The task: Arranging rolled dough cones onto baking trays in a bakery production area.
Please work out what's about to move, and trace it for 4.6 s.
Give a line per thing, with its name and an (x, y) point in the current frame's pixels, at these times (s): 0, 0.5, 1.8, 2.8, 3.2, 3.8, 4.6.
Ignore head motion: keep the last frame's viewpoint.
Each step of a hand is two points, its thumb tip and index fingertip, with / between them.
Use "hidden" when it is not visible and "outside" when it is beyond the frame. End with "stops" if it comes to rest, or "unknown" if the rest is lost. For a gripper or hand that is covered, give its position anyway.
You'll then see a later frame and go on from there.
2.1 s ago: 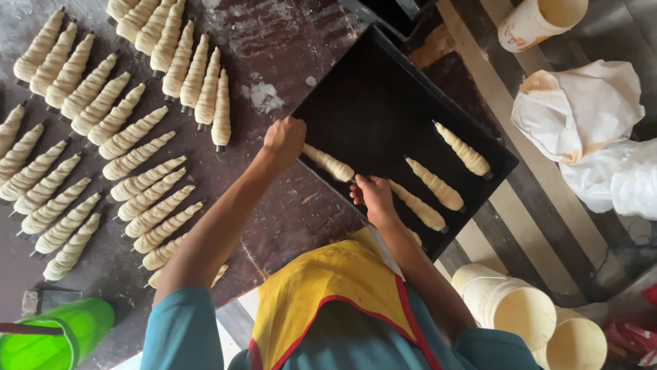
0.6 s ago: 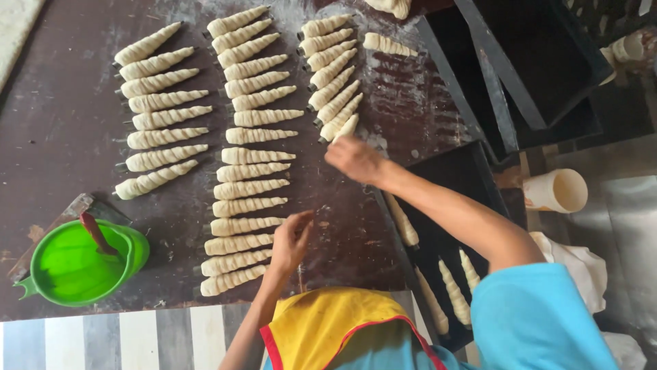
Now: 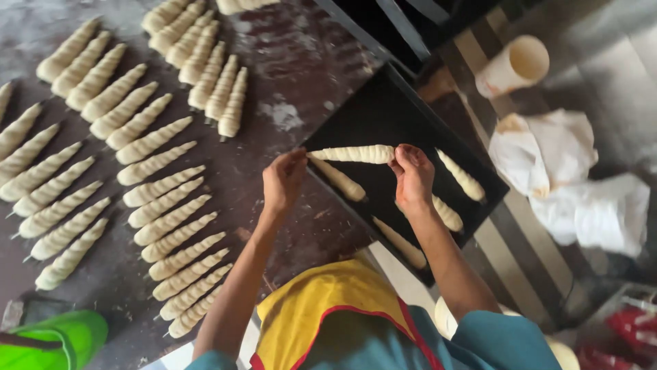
rolled dough cone: (221, 90) (221, 90) (236, 111) (351, 139) (367, 139) (365, 141) hidden
left hand: (305, 159)/(303, 150) (335, 129)/(333, 129) (285, 209)/(279, 193) (304, 140)/(308, 134) (339, 106)/(337, 108) (342, 125)/(335, 115) (326, 149)/(322, 129)
right hand: (399, 149)/(401, 147) (391, 181)/(389, 182) (240, 152)/(229, 150) (395, 131)/(396, 134) (396, 159)/(393, 161) (387, 157)/(384, 161) (343, 126)/(340, 121)

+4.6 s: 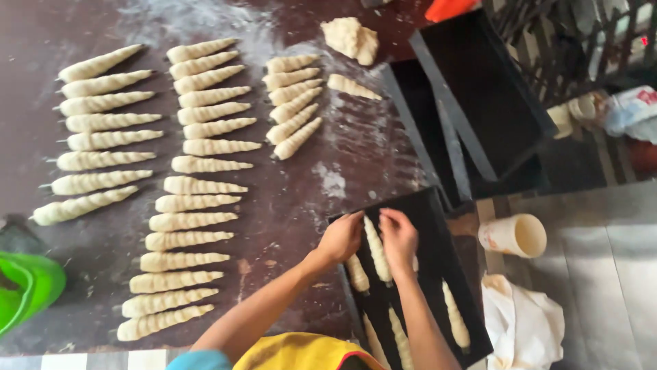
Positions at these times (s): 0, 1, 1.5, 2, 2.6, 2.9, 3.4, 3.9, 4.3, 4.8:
black baking tray: (411, 288) (411, 288) (411, 288) (411, 288) (412, 276) (384, 271) (429, 300) (505, 305) (547, 240) (655, 108)
rolled dough cone: (356, 271) (356, 271) (356, 271) (356, 271) (352, 253) (326, 251) (358, 298) (440, 317) (496, 252) (606, 125)
rolled dough cone: (378, 252) (378, 252) (378, 252) (378, 252) (374, 242) (351, 239) (381, 272) (456, 287) (506, 226) (605, 103)
rolled dough cone: hidden hidden (387, 238) (387, 238) (386, 231) (367, 226) (389, 242) (456, 255) (501, 203) (589, 84)
rolled dough cone: (297, 140) (317, 163) (396, 227) (400, 231) (408, 219) (390, 215) (411, 219) (472, 228) (513, 179) (600, 59)
left hand: (356, 230)/(361, 211) (288, 192)/(282, 174) (391, 188)/(390, 186) (386, 202)/(384, 202) (378, 191)/(375, 175) (334, 198)/(338, 183) (342, 242)/(359, 207) (432, 272)/(441, 228) (494, 209)/(500, 176) (580, 83)/(589, 50)
right hand: (381, 219)/(380, 213) (346, 161)/(350, 162) (416, 259)/(413, 260) (421, 253)/(415, 255) (436, 334)/(444, 337) (389, 355)/(377, 346) outside/(433, 356) outside (544, 325)/(536, 309) (639, 197)/(627, 184)

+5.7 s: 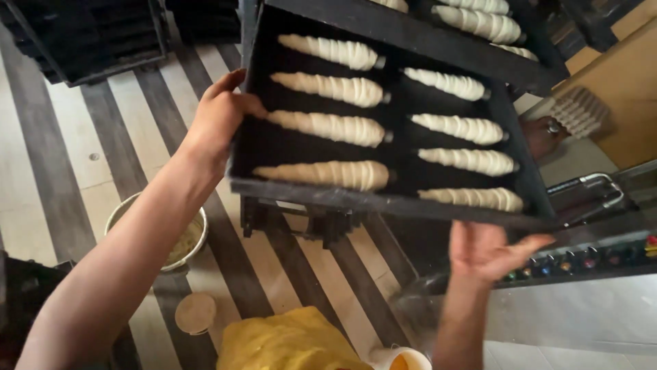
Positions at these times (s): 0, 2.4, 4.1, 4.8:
right hand: (555, 239)/(511, 176) outside outside outside

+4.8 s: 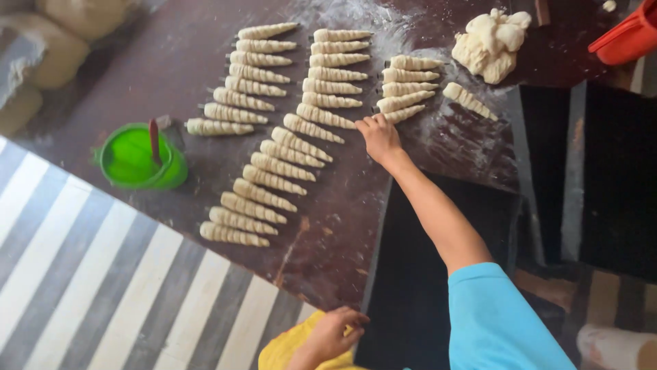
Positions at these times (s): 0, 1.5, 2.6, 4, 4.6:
rolled dough cone: (402, 115) (443, 321) (437, 333) (426, 310) (426, 310)
rolled dough cone: (468, 101) (468, 101) hidden (500, 187) (446, 321)
left hand: (359, 331)/(365, 320) (428, 271)/(431, 275) (424, 281)/(428, 281) (397, 236)/(410, 229) (451, 275)/(451, 276)
right hand: (368, 130)/(361, 124) (432, 361)/(430, 363) outside (538, 203)/(547, 206) outside/(455, 366)

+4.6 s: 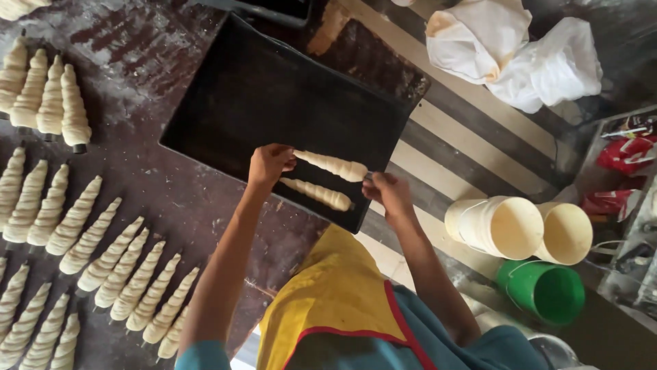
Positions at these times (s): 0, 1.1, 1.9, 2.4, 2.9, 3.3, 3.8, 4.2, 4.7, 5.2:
rolled dough cone: (74, 108) (74, 108) (74, 108) (74, 108) (74, 108) (74, 108) (61, 97) (64, 81) (213, 148) (296, 171)
left hand: (290, 148)/(293, 146) (294, 145)/(298, 140) (302, 141)/(305, 139) (299, 137)/(295, 131) (231, 181)/(223, 176) (233, 175)/(231, 175) (242, 180)/(235, 175) (250, 174)/(241, 167) (218, 176)/(217, 170) (240, 189)/(242, 179)
right hand: (376, 173)/(372, 175) (371, 171)/(392, 157) unknown

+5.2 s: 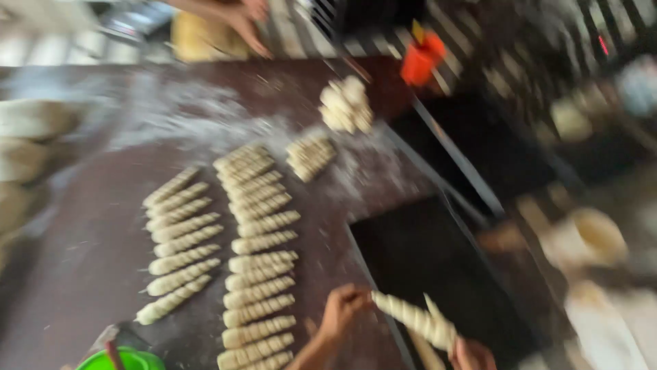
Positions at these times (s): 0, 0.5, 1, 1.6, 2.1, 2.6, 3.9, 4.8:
rolled dough cone: (416, 320) (479, 327) (480, 319) (486, 326) (482, 332) (463, 330) stops
rolled dough cone: (315, 164) (315, 164) (315, 164) (315, 164) (315, 164) (315, 164) (420, 289) (492, 312)
left hand: (366, 299)/(371, 293) (447, 284)/(444, 285) (458, 280)/(452, 280) (465, 287)/(463, 283) (453, 285)/(456, 282) (359, 300)/(358, 299) (377, 271)/(381, 262) (467, 272)/(466, 275)
right hand: (453, 356)/(460, 344) outside (504, 360)/outside (518, 366)/outside (514, 368)/(531, 369) (391, 269)/(390, 263) (465, 301)/(466, 301) (527, 344)/(540, 357)

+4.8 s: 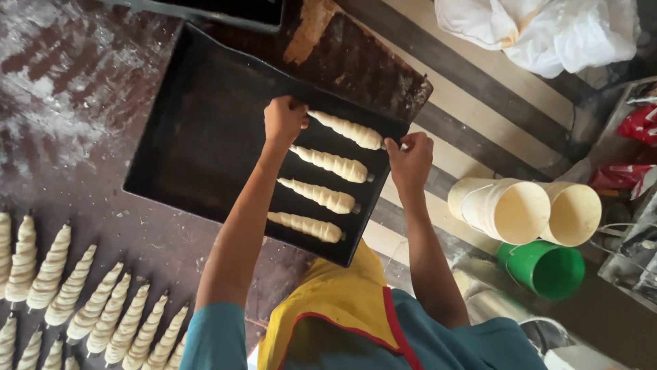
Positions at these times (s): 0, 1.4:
black baking tray: (267, 144) (309, 189)
rolled dough cone: (307, 226) (364, 238)
rolled dough cone: (319, 195) (363, 207)
rolled dough cone: (332, 163) (360, 179)
rolled dough cone: (348, 129) (360, 144)
left hand: (303, 105)/(305, 108) (211, 243)/(202, 248)
right hand: (386, 141)/(401, 145) (409, 202)/(403, 180)

